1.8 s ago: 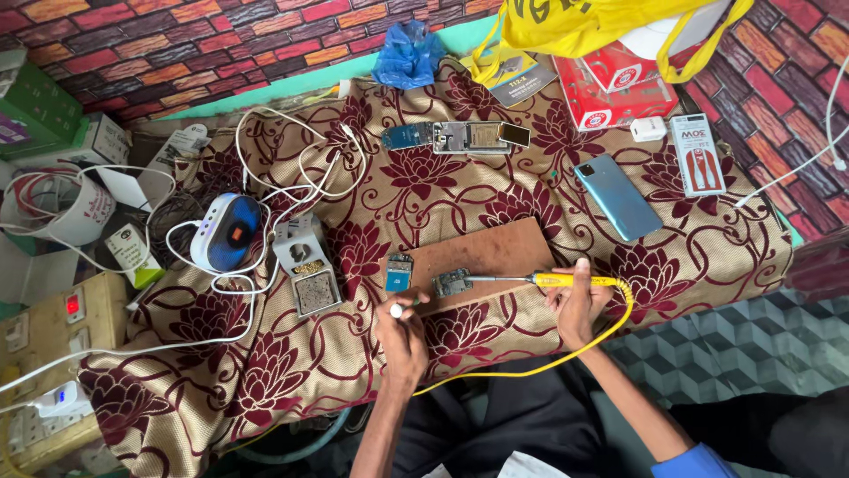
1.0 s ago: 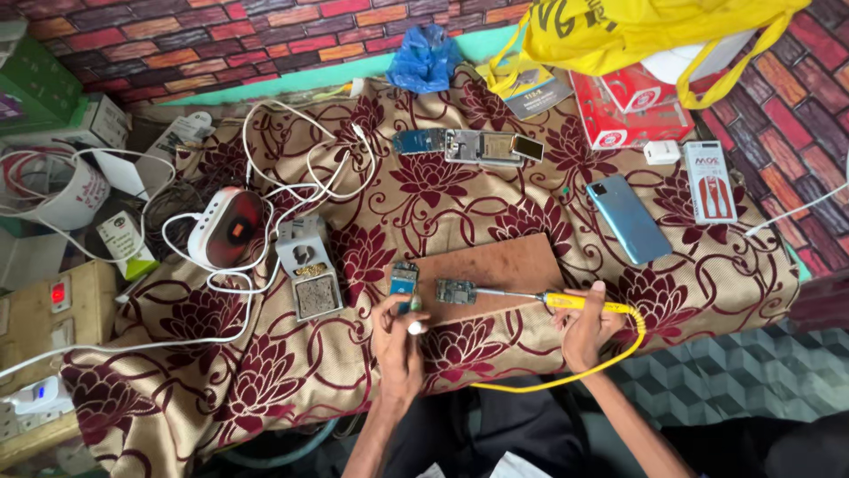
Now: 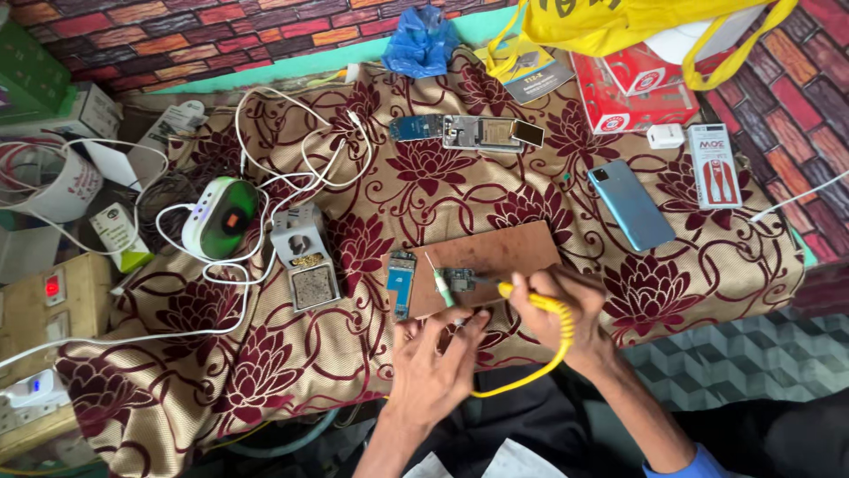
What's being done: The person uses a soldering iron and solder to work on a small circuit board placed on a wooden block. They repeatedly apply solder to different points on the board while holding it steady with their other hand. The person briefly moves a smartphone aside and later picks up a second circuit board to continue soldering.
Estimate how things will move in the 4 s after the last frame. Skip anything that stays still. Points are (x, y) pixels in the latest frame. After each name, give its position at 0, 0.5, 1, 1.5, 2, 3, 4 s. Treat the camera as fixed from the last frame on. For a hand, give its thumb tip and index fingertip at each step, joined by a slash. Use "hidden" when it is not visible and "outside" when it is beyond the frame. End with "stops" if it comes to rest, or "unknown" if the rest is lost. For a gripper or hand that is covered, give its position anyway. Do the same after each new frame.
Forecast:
yellow soldering iron: (520, 293) (495, 294) (481, 303) (475, 299) (458, 295) (425, 282) (416, 292)
green and white screwdriver: (442, 285) (467, 285) (444, 270) hidden hidden (471, 276) (457, 274)
blue smartphone: (630, 206) (630, 206) (621, 195) (658, 183) (693, 212) (632, 293) (648, 269)
left hand: (476, 343)/(482, 311) (498, 307)/(513, 271) (480, 300)/(496, 277) (479, 293)/(490, 272) (465, 294)/(478, 273) (407, 292)/(418, 276) (420, 289)/(435, 275)
right hand: (518, 275)/(540, 296) (488, 298)/(493, 285) (611, 220)/(668, 177) (684, 202)/(683, 201) (740, 221)/(685, 211) (674, 287)/(616, 281) (699, 275)/(644, 270)

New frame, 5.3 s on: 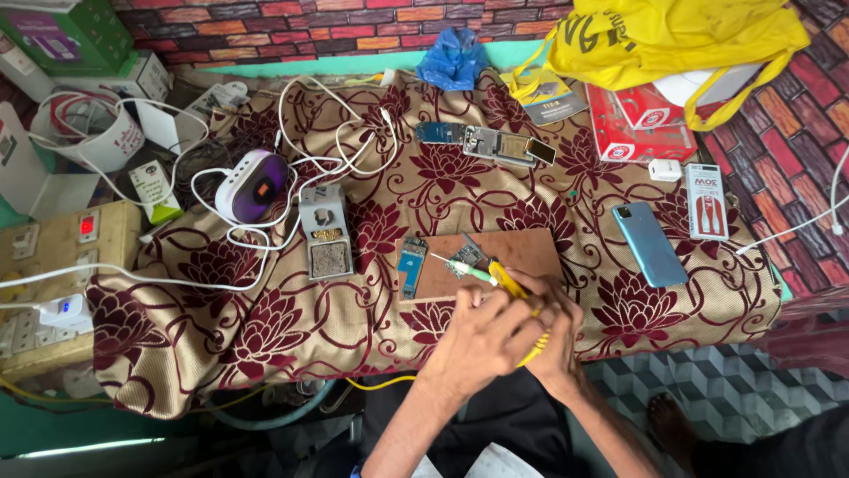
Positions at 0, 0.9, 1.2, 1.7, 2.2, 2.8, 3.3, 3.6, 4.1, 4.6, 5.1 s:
yellow soldering iron: (505, 280) (573, 262) (576, 262) (569, 274) (555, 284) (569, 267) (568, 267) (573, 268) (585, 275) (589, 269) (585, 268)
green and white screwdriver: (467, 270) (460, 269) (459, 282) (400, 306) (383, 302) (391, 283) hidden hidden hidden (392, 293) (392, 293)
wide blue circuit board: (442, 133) (442, 133) (442, 133) (442, 133) (442, 133) (442, 133) (455, 119) (452, 130) (483, 174) (519, 299) (492, 273)
left hand: (530, 336)/(543, 319) (482, 305)/(497, 284) (486, 323)/(493, 303) (395, 329)/(398, 326) (376, 329)/(378, 315) (405, 322)/(400, 292) (441, 137)/(439, 105) (428, 146)/(428, 129) (439, 194)/(453, 177) (476, 326)/(496, 297) (452, 303)/(472, 273)
right hand: (506, 309)/(514, 285) (592, 279)/(589, 262) (593, 279)/(592, 261) (597, 285)/(583, 272) (585, 284)/(572, 279) (597, 279)/(583, 265) (594, 280)/(583, 264) (598, 278)/(586, 263) (607, 287)/(605, 268) (613, 283)/(598, 269) (610, 286)/(595, 270)

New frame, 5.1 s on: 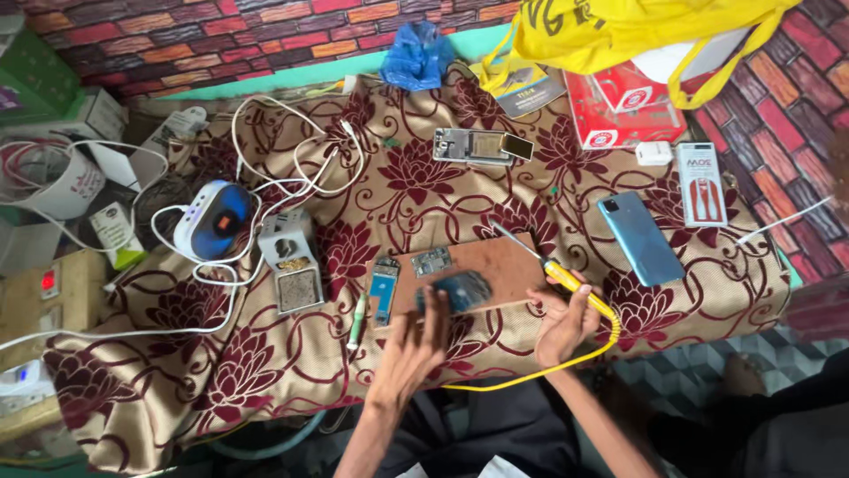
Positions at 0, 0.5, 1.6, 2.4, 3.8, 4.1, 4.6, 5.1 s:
yellow soldering iron: (558, 274) (556, 275) (552, 272) (550, 277) (541, 299) (539, 306) (538, 295) (540, 295)
green and white screwdriver: (358, 319) (358, 319) (358, 319) (355, 315) (338, 343) (346, 357) (359, 329) (358, 307)
wide blue circuit board: (455, 292) (457, 294) (440, 271) (449, 289) stops
left hand: (417, 325)/(435, 293) (450, 312)/(445, 262) (454, 314)/(432, 282) (385, 348)/(345, 327) (332, 344)/(333, 340) (349, 355)/(348, 354) (352, 367)/(368, 330) (337, 352)/(365, 314)
right hand: (584, 291)/(570, 274) (587, 287)/(572, 272) (583, 288)/(564, 271) (587, 296)/(565, 275) (579, 297)/(553, 291) stops

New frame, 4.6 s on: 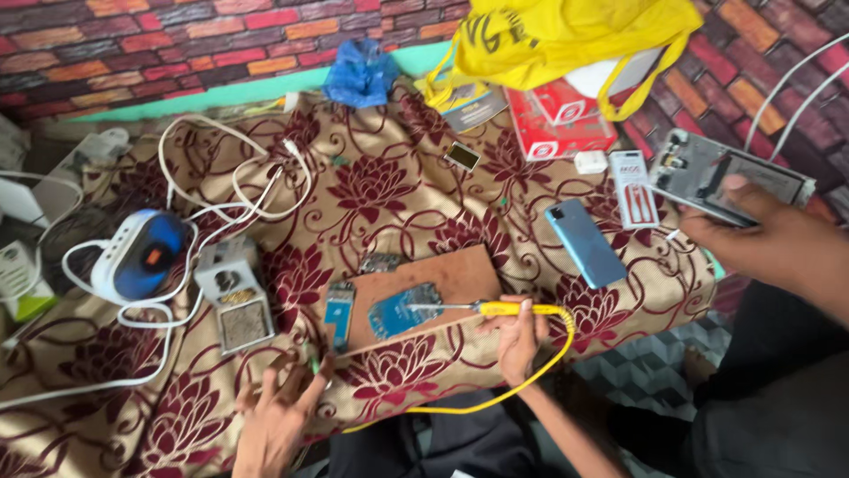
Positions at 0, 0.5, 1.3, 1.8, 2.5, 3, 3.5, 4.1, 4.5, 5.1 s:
yellow soldering iron: (495, 308) (497, 308) (492, 306) (494, 302) (495, 300) (491, 300) (496, 303) (511, 307) (523, 298) (513, 317)
green and white screwdriver: (316, 364) (314, 340) (321, 343) (321, 343) (321, 343) (321, 343) (321, 343) (317, 346) (291, 350) (329, 371)
wide blue circuit board: (406, 309) (406, 309) (406, 328) (395, 327) (405, 321) (408, 319) (412, 315) stops
left hand: (310, 405)/(326, 363) (294, 390)/(322, 346) (375, 381)/(387, 339) (378, 371)/(380, 338) (380, 371)/(390, 335) (385, 371)/(396, 337) (384, 361)/(397, 324) (335, 381)/(303, 367) (291, 378)/(281, 365) (332, 364)/(331, 355)
right hand: (532, 307)/(506, 300) (533, 307)/(508, 301) (527, 308)/(504, 297) (528, 306)/(506, 295) (528, 307)/(507, 294) (526, 305)/(506, 293) (537, 306)/(512, 296) (553, 311)/(527, 299) (566, 302)/(539, 296) (551, 307)/(533, 308)

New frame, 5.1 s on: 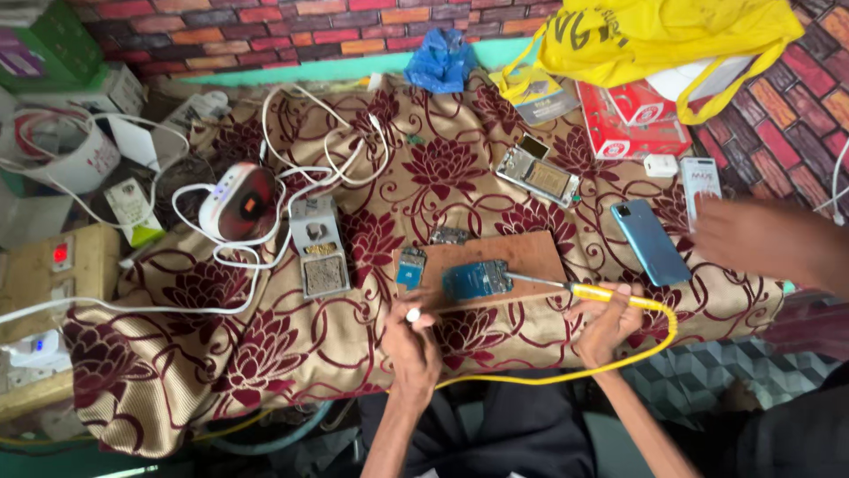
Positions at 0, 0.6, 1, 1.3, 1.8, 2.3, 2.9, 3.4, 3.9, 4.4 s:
yellow soldering iron: (586, 291) (573, 296) (594, 278) (593, 274) (572, 266) (577, 281) (564, 285) stops
green and white screwdriver: (419, 311) (430, 285) (430, 294) (427, 292) (433, 296) (435, 312) (437, 312) (462, 256) (430, 320) (427, 316)
wide blue circuit board: (478, 279) (468, 278) (464, 277) (468, 280) (464, 279) (466, 283) (461, 279) (469, 282) (468, 280) (458, 280)
left hand: (421, 306)/(419, 299) (423, 294)/(426, 286) (439, 296)/(433, 292) (430, 295)/(430, 274) (441, 297)/(431, 274) (451, 305)/(434, 285) (459, 314)/(444, 286) (445, 261)/(464, 246) (439, 309)/(434, 297) (435, 313)/(431, 301)
right hand: (629, 284)/(608, 285) (609, 290)/(589, 294) (639, 285)/(608, 278) (635, 277)/(603, 270) (606, 277)/(580, 264) (611, 279)/(586, 275) (591, 277)/(575, 280) stops

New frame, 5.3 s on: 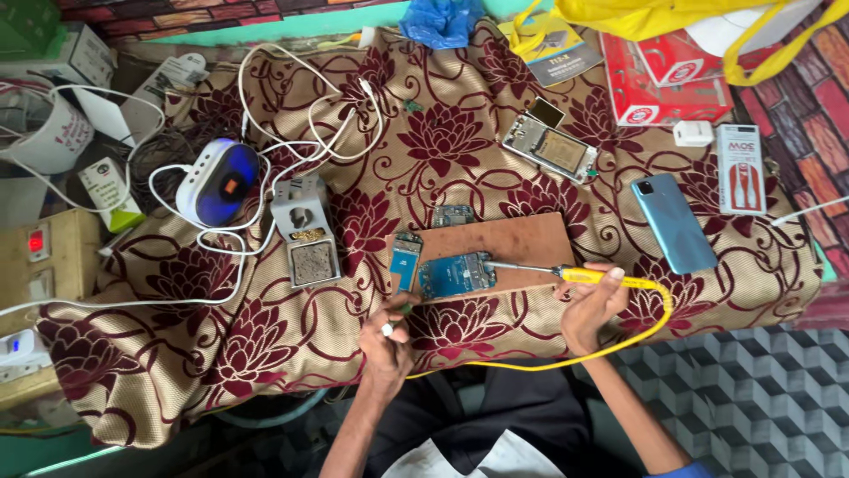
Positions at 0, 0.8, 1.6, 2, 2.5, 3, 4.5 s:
left hand: (409, 333)/(396, 314) (409, 318)/(398, 313) stops

